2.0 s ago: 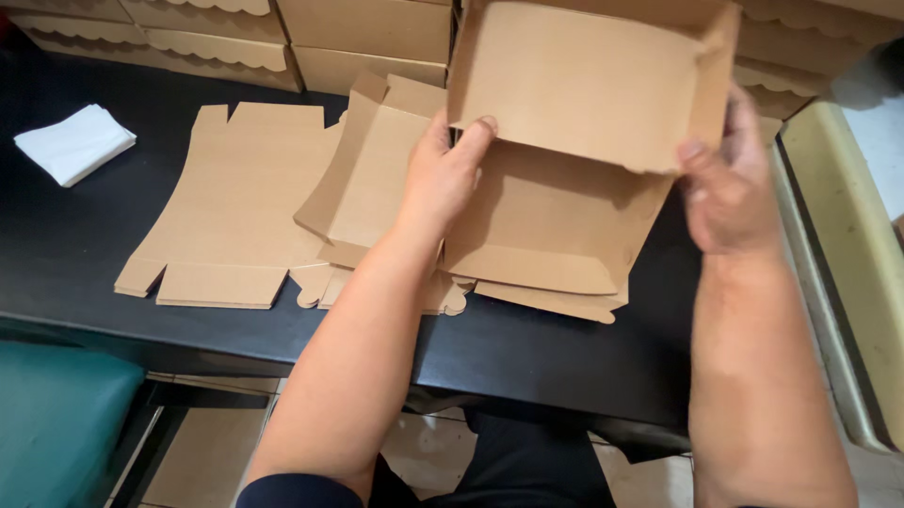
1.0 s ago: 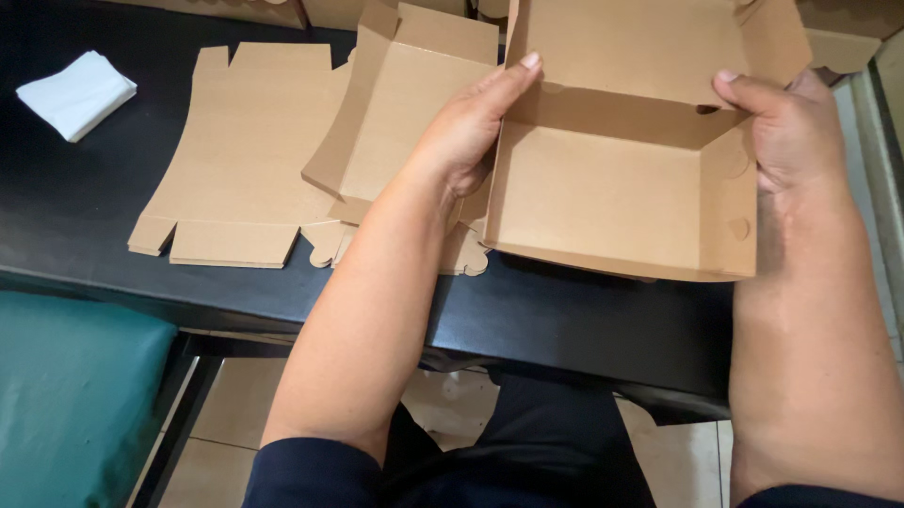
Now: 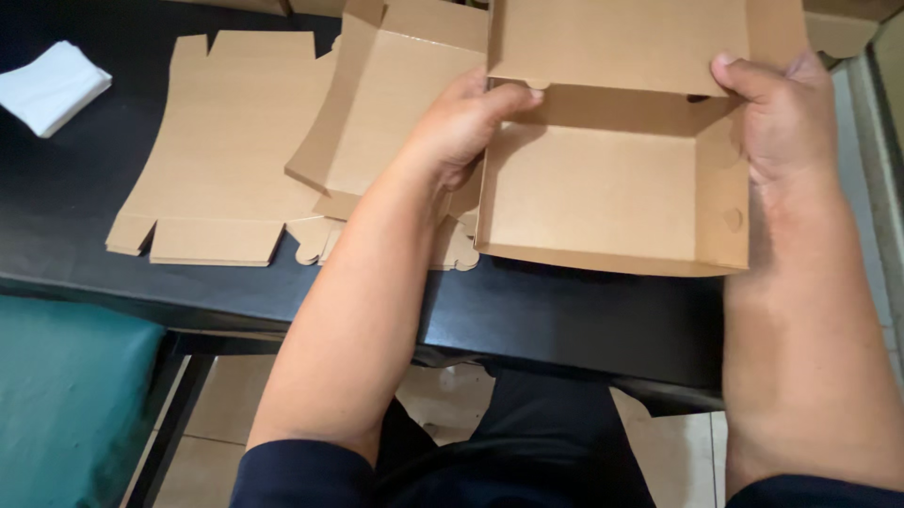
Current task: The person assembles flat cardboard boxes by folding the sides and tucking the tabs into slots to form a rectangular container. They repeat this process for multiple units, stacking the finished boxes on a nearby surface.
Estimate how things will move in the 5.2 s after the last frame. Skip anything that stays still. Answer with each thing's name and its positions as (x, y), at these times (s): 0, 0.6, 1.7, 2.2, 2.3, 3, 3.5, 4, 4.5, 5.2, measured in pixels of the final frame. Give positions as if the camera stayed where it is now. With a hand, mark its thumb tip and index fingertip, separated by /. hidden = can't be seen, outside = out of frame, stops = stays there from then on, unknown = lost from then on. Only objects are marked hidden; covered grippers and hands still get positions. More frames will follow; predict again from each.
brown cardboard clamshell box: (621, 113) (618, 105) (618, 21) (533, 64) (522, 69) (493, 98) (564, 48) (573, 39) stops
left hand: (534, 95)/(542, 78) (532, 77)/(539, 69) (440, 29)/outside (412, 12)/outside (409, 13)/outside (430, 47)/(412, 31) (583, 135)/(577, 73) (606, 141)/(599, 101) (602, 133)/(596, 113) (598, 140)/(604, 115)
right hand: (723, 61)/(730, 11) (724, 56)/outside (676, 110)/(706, 48) (625, 159)/(620, 68) (614, 167)/(609, 79) (537, 226)/(538, 103) (567, 174)/(605, 59) (587, 158)/(629, 43) (590, 158)/(630, 36) (609, 150)/(636, 37)

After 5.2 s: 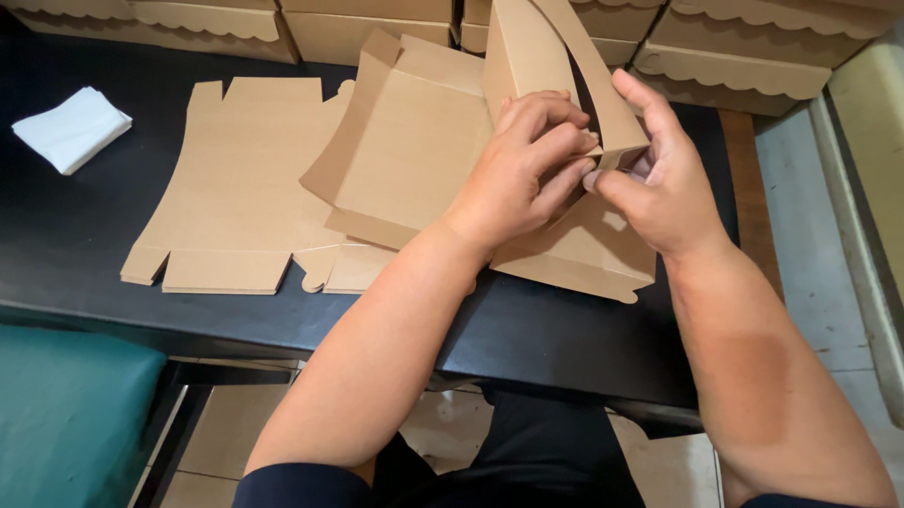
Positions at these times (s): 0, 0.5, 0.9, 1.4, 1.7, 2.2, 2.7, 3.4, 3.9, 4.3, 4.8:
brown cardboard clamshell box: (559, 82) (558, 81) (550, 79) (543, 79) (586, 81) (592, 125) (590, 93) (587, 55) (573, 89) (591, 37) outside
left hand: (582, 168)/(586, 145) (580, 166)/(582, 144) (573, 167)/(518, 50) (597, 166)/(526, 54) (580, 172)/(511, 50) (488, 91)/(477, 40) (466, 78)/(453, 19) (492, 108)/(457, 35) (481, 77)/(438, 20) (477, 58)/(442, 33) (550, 97)/(543, 45)
right hand: (593, 176)/(613, 77) (590, 177)/(611, 74) (604, 136)/(601, 85) (562, 177)/(592, 81) (592, 146)/(645, 80) (668, 129)/(700, 46) (663, 123)/(706, 37) (631, 137)/(684, 58) (684, 84)/(685, 39) (691, 83)/(705, 61) (874, 83)/outside

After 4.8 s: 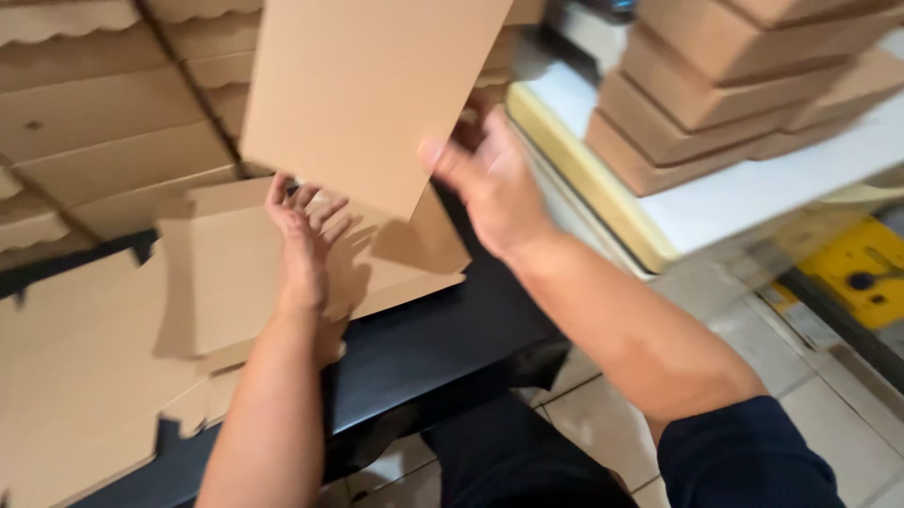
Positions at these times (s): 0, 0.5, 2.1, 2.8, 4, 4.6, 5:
brown cardboard clamshell box: (374, 85) hidden (880, 49) hidden hidden hidden hidden
left hand: (288, 214)/(282, 174) (387, 235)/(386, 211) (388, 242)/(387, 234) (330, 216)/(320, 213) (184, 270)/(175, 266) (177, 270)/(167, 268) (187, 272)/(168, 271)

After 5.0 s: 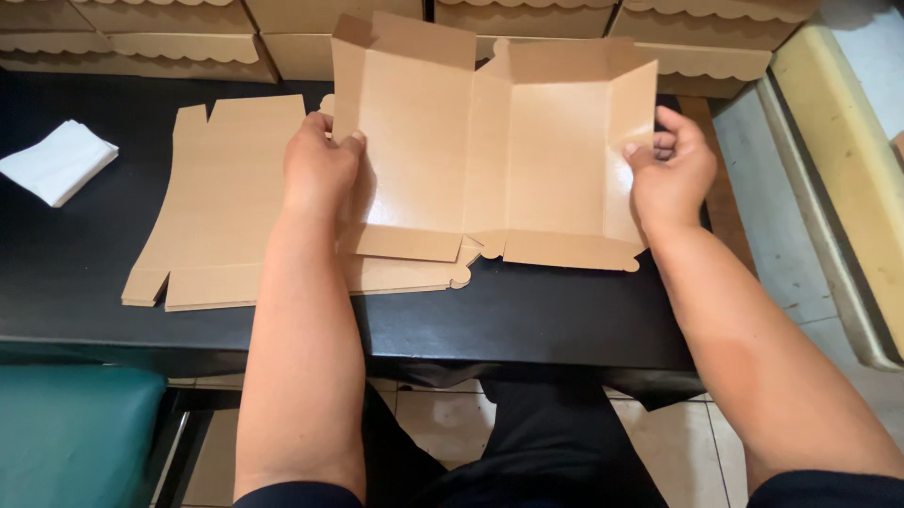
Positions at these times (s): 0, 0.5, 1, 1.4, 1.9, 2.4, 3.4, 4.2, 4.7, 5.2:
creased brown cardboard box blank: (489, 152) (527, 121) (545, 159) (557, 184) (550, 177) (552, 165) (521, 141) (535, 181) (509, 151) (504, 143)
left hand: (358, 136)/(341, 129) (356, 110)/(371, 107) (418, 124)/(437, 122) (447, 153)/(454, 135) (451, 155)/(457, 134) (449, 148)/(455, 127) (394, 108)/(392, 79) (419, 128)/(426, 103) (395, 120)/(402, 122) (378, 105)/(399, 107)
right hand: (632, 147)/(652, 116) (692, 121)/(696, 116) (516, 192)/(513, 167) (441, 185)/(468, 170) (465, 185)/(471, 179) (470, 191)/(466, 192) (679, 96)/(653, 99) (648, 95)/(622, 89) (648, 99)/(618, 106) (615, 127)/(599, 126)

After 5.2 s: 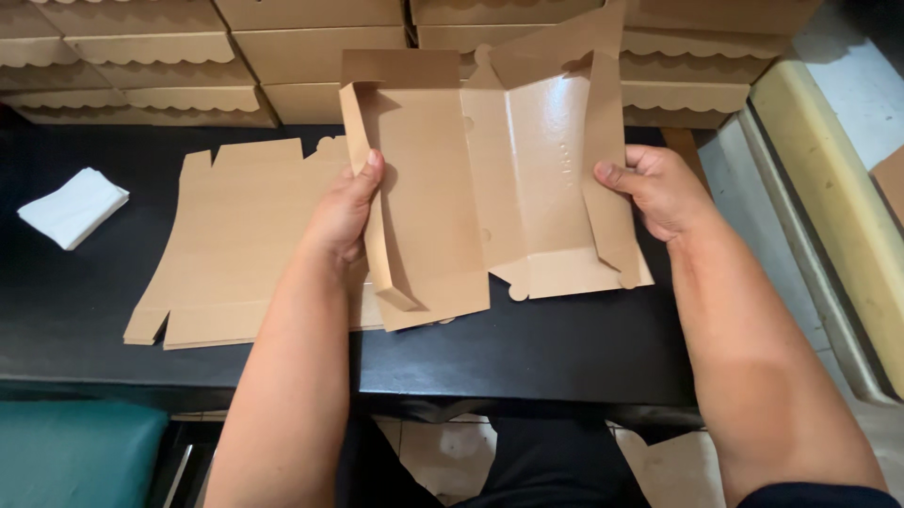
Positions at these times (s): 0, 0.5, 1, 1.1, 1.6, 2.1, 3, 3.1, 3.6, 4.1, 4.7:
creased brown cardboard box blank: (492, 183) (502, 214) (489, 166) (491, 139) (456, 119) (459, 111) (440, 120) (442, 119) (477, 113) (443, 121) (455, 125)
left hand: (372, 151)/(394, 150) (420, 191)/(444, 181) (355, 144)/(365, 115) (333, 135)/(362, 116) (476, 265)/(482, 198) (451, 221)/(455, 197) (439, 196)/(444, 204) (440, 196)/(444, 199) (459, 206)/(481, 223) (525, 115)/(519, 120) (535, 155)/(540, 139)
right hand: (599, 165)/(586, 164) (580, 178)/(554, 130) (622, 174)/(611, 123) (640, 174)/(611, 112) (591, 194)/(596, 104) (578, 227)/(551, 166) (594, 170)/(606, 120) (606, 161)/(615, 117) (659, 132)/(667, 103) (604, 166)/(602, 140) (641, 161)/(636, 135)

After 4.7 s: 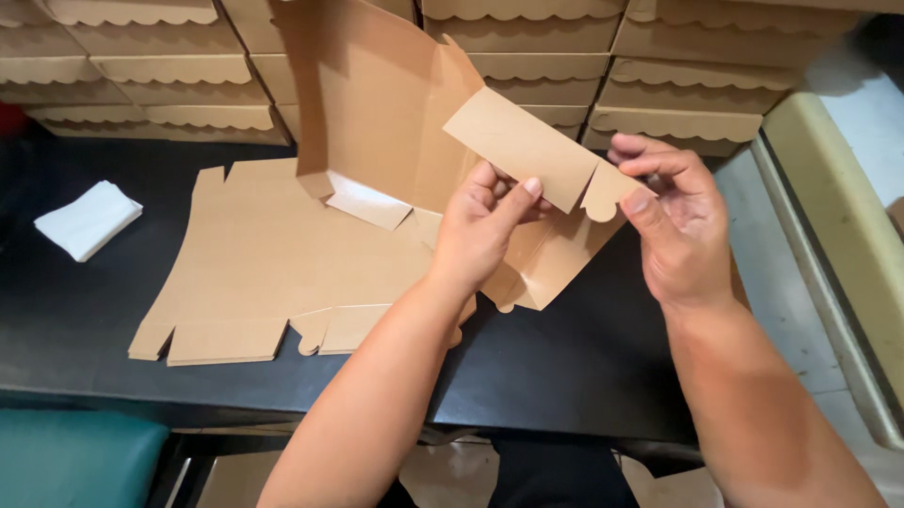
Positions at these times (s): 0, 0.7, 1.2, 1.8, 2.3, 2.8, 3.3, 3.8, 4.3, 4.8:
creased brown cardboard box blank: (452, 155) (447, 161) (461, 164) (460, 165) (460, 159) (460, 160) (463, 160) (466, 159) (444, 147) (461, 136)
left hand: (531, 184)/(537, 168) (548, 211)/(553, 172) (567, 224)/(573, 192) (570, 231)/(566, 219) (566, 225)/(559, 224) (568, 223)/(560, 220) (570, 225)/(564, 222) (570, 226)/(561, 221) (525, 197)/(521, 192) (521, 202)/(522, 194)
right hand: (633, 195)/(628, 168) (654, 228)/(603, 215) (644, 196)/(626, 193) (614, 205)/(625, 202) (616, 201)/(633, 199) (611, 203)/(632, 198) (609, 201)/(634, 197) (615, 198)/(626, 202) (595, 220)/(585, 177) (577, 251)/(580, 198)

